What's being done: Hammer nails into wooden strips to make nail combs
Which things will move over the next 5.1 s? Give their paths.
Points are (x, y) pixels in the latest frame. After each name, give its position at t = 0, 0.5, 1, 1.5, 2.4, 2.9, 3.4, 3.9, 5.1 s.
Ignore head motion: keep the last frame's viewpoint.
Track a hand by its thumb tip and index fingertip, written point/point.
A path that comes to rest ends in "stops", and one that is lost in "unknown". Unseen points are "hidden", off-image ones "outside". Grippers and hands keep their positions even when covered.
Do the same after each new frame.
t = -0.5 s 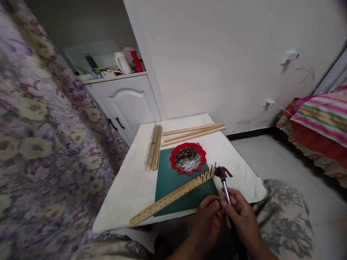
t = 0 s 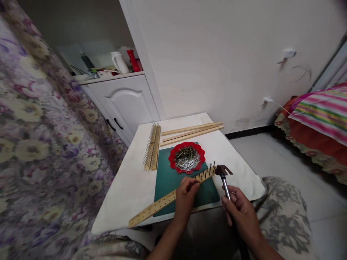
claw hammer: (226, 189) (224, 191) (216, 189) (208, 189) (217, 188) (219, 187) (219, 188) (219, 189) (201, 187)
left hand: (200, 184)/(201, 186) (196, 180)/(198, 183) (197, 181)/(199, 184) (196, 182)/(198, 186) (178, 158)/(179, 157) (176, 158)/(178, 158) (188, 176)/(189, 179) (189, 178)/(191, 180) (190, 181)/(191, 185)
right hand: (223, 195)/(222, 189) (221, 197)/(220, 191) (215, 197)/(212, 192) (207, 197)/(205, 195) (217, 197)/(215, 195) (221, 195)/(217, 193) (220, 196)/(217, 192) (220, 198)/(216, 195) (202, 194)/(200, 193)

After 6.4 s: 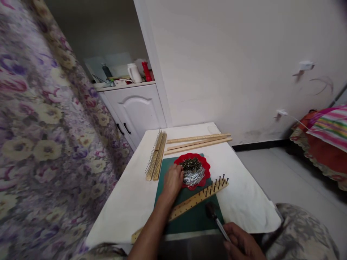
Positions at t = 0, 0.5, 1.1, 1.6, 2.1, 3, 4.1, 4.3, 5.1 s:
claw hammer: (221, 227) (222, 227) (226, 225) (227, 226) (227, 227) (215, 209) (221, 229) stops
left hand: (182, 172)/(183, 173) (180, 167)/(182, 167) (193, 202)/(197, 205) (192, 201)/(196, 206) (199, 201)/(202, 202) (201, 199)/(201, 204) (178, 182)/(179, 183) (178, 174)/(177, 174) (181, 186)/(182, 187)
right hand: (224, 241)/(220, 241) (224, 240)/(223, 240) (227, 234)/(227, 237) (228, 235)/(226, 235) (227, 234)/(227, 236) (215, 218)/(213, 217) (220, 241)/(223, 245) (221, 240)/(223, 243) (222, 240)/(224, 242)

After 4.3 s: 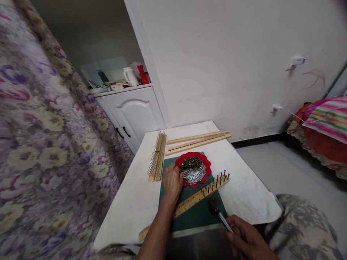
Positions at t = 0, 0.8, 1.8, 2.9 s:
claw hammer: (224, 220) (225, 221) (225, 222) (217, 206)
dark metal nail: hidden (186, 184) (195, 189) (198, 191)
left hand: (180, 173)/(179, 173) (184, 184)/(185, 185) (193, 191)/(196, 193) (198, 192)/(198, 197)
right hand: (225, 231)/(227, 235) (226, 232)/(228, 233) (226, 231)/(229, 234) (217, 215)/(217, 216)

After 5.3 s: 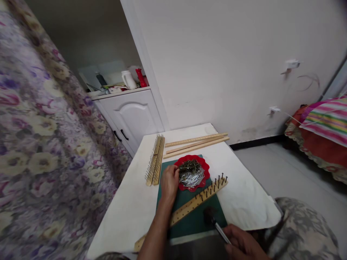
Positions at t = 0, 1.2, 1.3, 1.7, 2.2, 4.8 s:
claw hammer: hidden (222, 232) (222, 232) (219, 221) (210, 211) hidden
dark metal nail: (179, 168) (197, 199) (197, 199) (196, 200) (197, 201) hidden
left hand: (177, 170)/(179, 170) (195, 204)/(199, 202) (196, 204)/(199, 202) (197, 203)/(199, 207) (196, 204)/(198, 208) (182, 180)/(182, 177)

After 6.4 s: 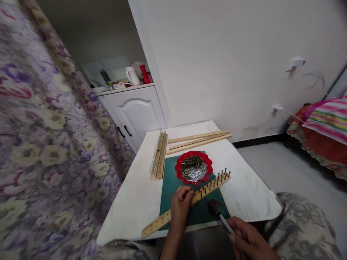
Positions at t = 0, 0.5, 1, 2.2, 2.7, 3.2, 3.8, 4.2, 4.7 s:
claw hammer: (225, 222) (225, 222) (213, 206) hidden hidden (224, 222) (224, 224) (224, 224) (211, 207)
dark metal nail: hidden hidden hidden hidden hidden (184, 171) (195, 195) stops
left hand: (192, 191)/(193, 195) (193, 192)/(195, 195) (193, 193)/(195, 197) (188, 190)/(191, 190) (190, 171)/(189, 177) (185, 175)/(187, 175) (194, 197)/(197, 198) (195, 198)/(198, 201) (195, 199)/(198, 202)
right hand: (227, 233)/(225, 235) (227, 233)/(225, 235) (214, 217)/(213, 219) unknown

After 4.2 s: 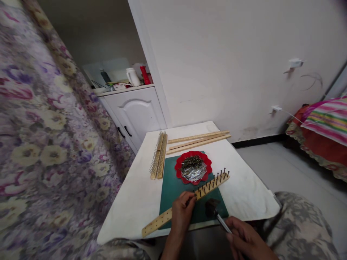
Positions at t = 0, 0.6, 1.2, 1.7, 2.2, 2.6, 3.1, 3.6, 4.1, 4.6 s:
claw hammer: (223, 222) (210, 206) (212, 210) (223, 225) (223, 222) (223, 224) (222, 225) (222, 223) (223, 225) (224, 227)
dark metal nail: hidden hidden hidden hidden hidden hidden hidden hidden (187, 171) (189, 195)
left hand: (194, 197)/(197, 200) (195, 198)/(198, 202) (194, 198)/(198, 201) (188, 178)/(190, 180) (190, 177)/(189, 179) (188, 173)/(189, 174) (190, 173)/(192, 173) (188, 176)/(189, 179) (186, 172)/(187, 173) (189, 195)/(188, 195)
right hand: (224, 233)/(223, 237) (210, 215)/(212, 219) (213, 221)/(215, 224) (226, 237)/(225, 240) stops

